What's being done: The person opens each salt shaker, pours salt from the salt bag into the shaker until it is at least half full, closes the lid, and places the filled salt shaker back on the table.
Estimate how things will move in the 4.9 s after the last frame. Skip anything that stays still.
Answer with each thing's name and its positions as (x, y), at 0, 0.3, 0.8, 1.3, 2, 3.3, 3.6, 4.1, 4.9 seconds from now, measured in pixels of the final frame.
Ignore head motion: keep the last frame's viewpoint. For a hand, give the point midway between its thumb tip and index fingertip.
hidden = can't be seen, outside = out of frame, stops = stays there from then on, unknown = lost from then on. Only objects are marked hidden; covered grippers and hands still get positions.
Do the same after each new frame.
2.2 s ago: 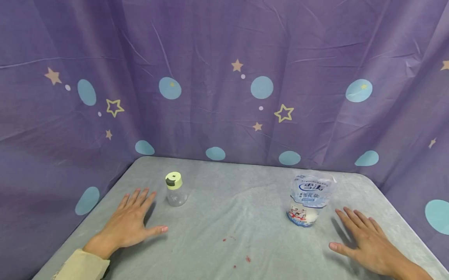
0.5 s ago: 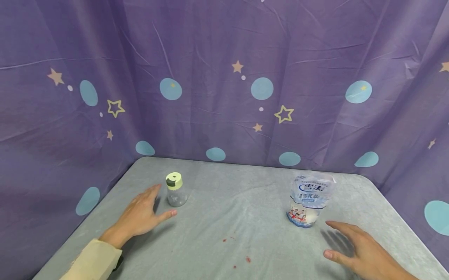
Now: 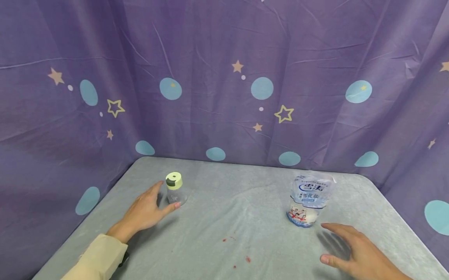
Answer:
clear glass salt shaker jar: (177, 196) (177, 196) (177, 196) (177, 196) (177, 196) (184, 200) (186, 202) (192, 207) (200, 214)
light green shaker lid: (174, 180) (174, 180) (174, 180) (174, 180) (174, 181) (183, 186) (185, 188) (190, 191) (199, 197)
left hand: (165, 191) (165, 189) (169, 188) (170, 188) (173, 191) (182, 197) (184, 198) (189, 202) (198, 208)
right hand: (316, 242) (315, 244) (311, 247) (310, 249) (307, 250) (305, 250) (304, 251) (303, 250) (300, 250)

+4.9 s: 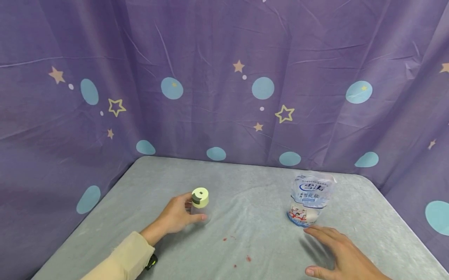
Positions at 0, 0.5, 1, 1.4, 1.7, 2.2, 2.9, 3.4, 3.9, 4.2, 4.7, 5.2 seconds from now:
clear glass salt shaker jar: (201, 213) (205, 217) (209, 221) (213, 224) (214, 226) (218, 229) (224, 234) (228, 237) (233, 240) (235, 241) (240, 244) (243, 246)
light green shaker lid: (200, 197) (204, 201) (209, 204) (213, 208) (214, 209) (218, 213) (225, 218) (229, 221) (235, 224) (237, 225) (241, 227) (245, 229)
left hand: (199, 208) (202, 211) (207, 214) (211, 218) (213, 219) (217, 222) (223, 228) (228, 232) (233, 236) (235, 237) (239, 239) (243, 241)
right hand: (300, 250) (299, 250) (297, 251) (294, 249) (294, 248) (291, 247) (288, 245) (286, 242) (284, 241) (282, 240) (279, 240) (274, 241)

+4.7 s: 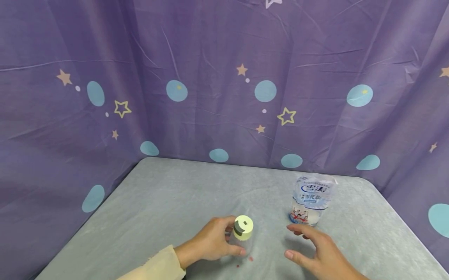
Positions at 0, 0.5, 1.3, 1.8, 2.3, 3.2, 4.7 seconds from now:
clear glass salt shaker jar: (242, 243) (245, 246) (248, 248) (250, 249) (251, 250) (253, 250) (255, 248)
light green shaker lid: (243, 227) (247, 229) (250, 232) (253, 234) (256, 234) (259, 236) (268, 238)
left hand: (241, 239) (246, 241) (250, 246) (251, 248) (252, 248) (254, 249) (256, 254)
right hand: (281, 240) (276, 241) (265, 242) (263, 240) (259, 239) (250, 237) (259, 240)

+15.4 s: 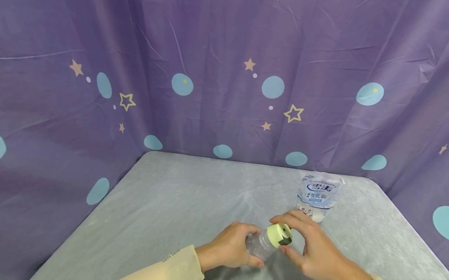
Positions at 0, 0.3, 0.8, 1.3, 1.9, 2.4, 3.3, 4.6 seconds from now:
light green shaker lid: (279, 235) (282, 234) (287, 236) (293, 239) (304, 248) (317, 259) (321, 266) (322, 268)
left hand: (260, 253) (258, 253) (254, 252) (252, 253) (252, 253) (252, 254) (252, 253) (260, 221)
right hand: (270, 236) (273, 234) (276, 234) (281, 241) (294, 252) (308, 262) (309, 266) (307, 243)

